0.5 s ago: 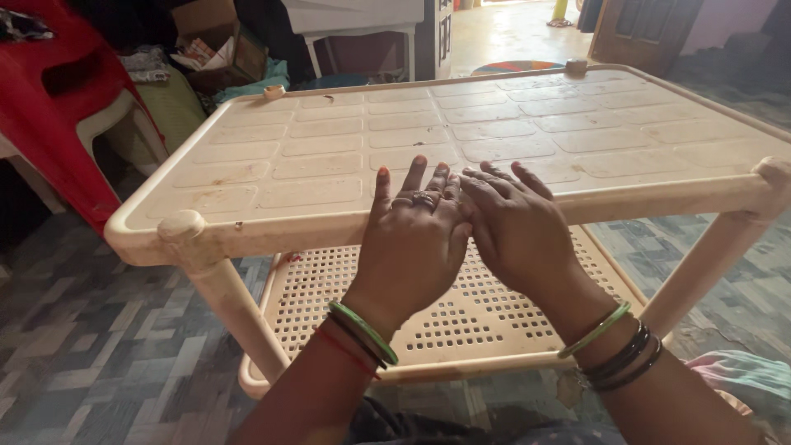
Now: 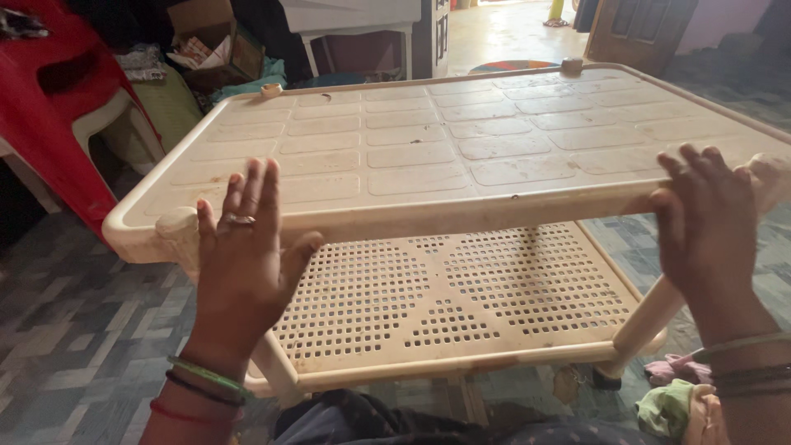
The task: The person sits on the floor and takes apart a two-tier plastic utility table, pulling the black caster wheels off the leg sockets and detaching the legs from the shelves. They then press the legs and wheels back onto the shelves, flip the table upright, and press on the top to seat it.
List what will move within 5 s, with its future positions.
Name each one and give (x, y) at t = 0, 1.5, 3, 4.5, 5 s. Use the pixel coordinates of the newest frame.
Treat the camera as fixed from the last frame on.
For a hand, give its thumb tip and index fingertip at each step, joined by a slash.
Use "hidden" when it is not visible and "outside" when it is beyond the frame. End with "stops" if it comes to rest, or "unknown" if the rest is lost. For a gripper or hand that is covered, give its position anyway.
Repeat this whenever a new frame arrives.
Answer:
left hand: (324, 238)/(271, 164) (377, 87)/(407, 166) (386, 88)/(410, 168) (393, 89)/(412, 168) (398, 86)/(415, 167)
right hand: (639, 187)/(653, 152) (491, 75)/(478, 163) (499, 77)/(483, 165) stops

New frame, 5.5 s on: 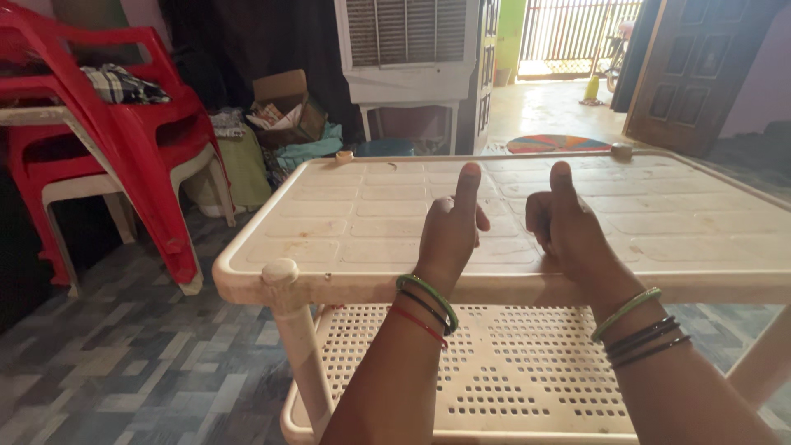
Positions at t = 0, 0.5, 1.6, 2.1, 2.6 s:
right hand: (564, 164)/(540, 234) (574, 163)/(542, 233) (576, 175)/(557, 237) (602, 202)/(578, 262) (673, 281)/(625, 317)

